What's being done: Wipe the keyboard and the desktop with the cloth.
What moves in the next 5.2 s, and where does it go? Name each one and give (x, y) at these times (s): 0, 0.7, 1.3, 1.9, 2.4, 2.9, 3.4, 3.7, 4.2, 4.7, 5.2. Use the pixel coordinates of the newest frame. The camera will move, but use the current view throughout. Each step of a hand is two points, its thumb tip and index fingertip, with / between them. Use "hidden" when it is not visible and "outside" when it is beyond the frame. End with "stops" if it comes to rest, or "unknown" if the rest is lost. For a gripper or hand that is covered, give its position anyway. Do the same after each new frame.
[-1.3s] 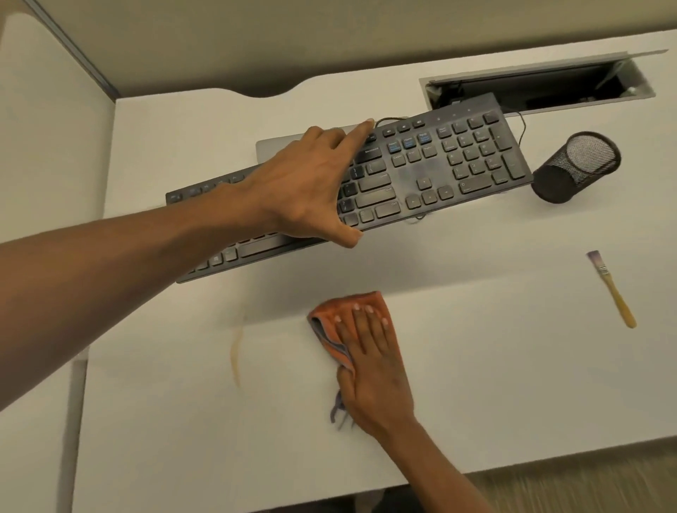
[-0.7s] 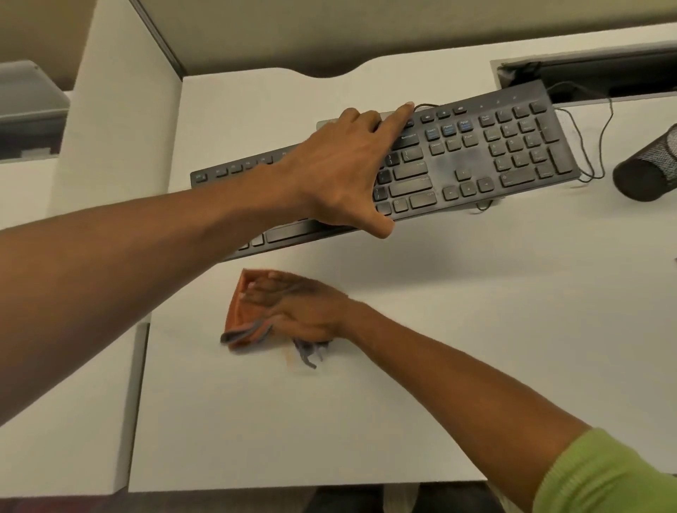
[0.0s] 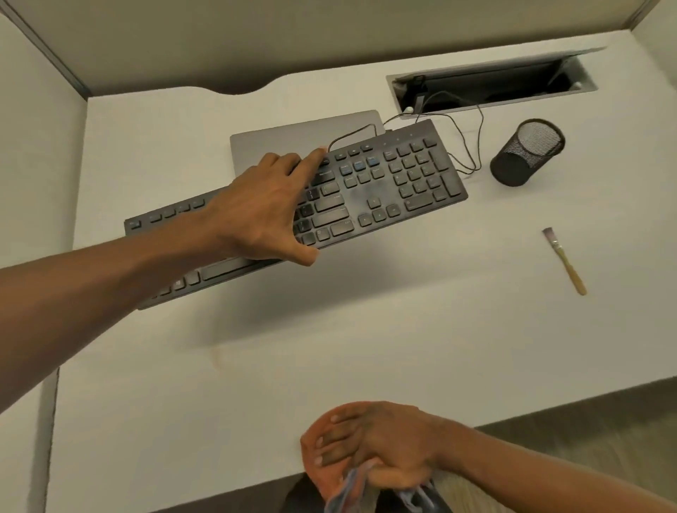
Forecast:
dark grey keyboard: (294, 212) (311, 229) (343, 274) (349, 291) (351, 288) (351, 289) (346, 294) stops
orange cleaning cloth: (354, 455) (607, 469) (626, 363) (534, 353) (537, 325) (538, 320) (532, 319) stops
small wooden-handled brush: (565, 261) (565, 261) (565, 261) (565, 261) (565, 261) (565, 261) (565, 261) (565, 261) (567, 255) (578, 222) (580, 105)
left hand: (322, 255)/(320, 146) (353, 271)/(345, 164) (381, 316)/(380, 225) (388, 331)/(386, 244) (388, 325)/(383, 240) (388, 324)/(382, 241) (403, 320)/(385, 238) (469, 316)/(460, 264) (564, 323)/(543, 292) (552, 308)/(526, 284) (538, 301)/(520, 274)
right hand: (352, 459)/(326, 459) (600, 436)/(577, 447) (650, 362)/(640, 367) (513, 350)/(524, 306) (517, 322)/(527, 279) (516, 318)/(528, 276) (508, 315)/(530, 275) (548, 285)/(557, 257) (560, 248)/(568, 248) (577, 217)/(586, 226) (592, 76)/(588, 91)

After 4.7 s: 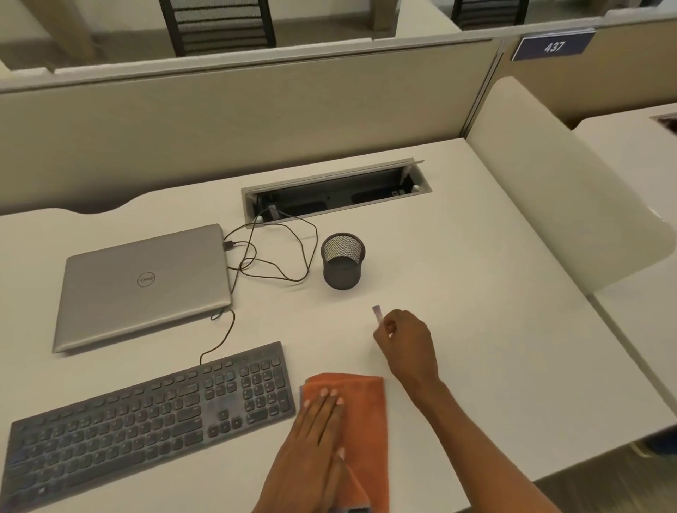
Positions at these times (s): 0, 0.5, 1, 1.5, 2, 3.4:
orange cleaning cloth: (347, 441) (347, 441) (347, 441) (347, 441) (343, 445) (428, 360)
small wooden-handled brush: (386, 329) (349, 231) (341, 256) stops
left hand: (343, 432)/(338, 398) (329, 425)/(327, 389) (325, 419)/(321, 379) (340, 416)/(335, 375) (338, 451)/(331, 406) (434, 360)/(414, 327)
right hand: (383, 325)/(389, 335) (352, 208)/(357, 218) (340, 235)/(348, 234) (353, 316)/(354, 291) (342, 445)/(344, 403) (437, 353)/(428, 325)

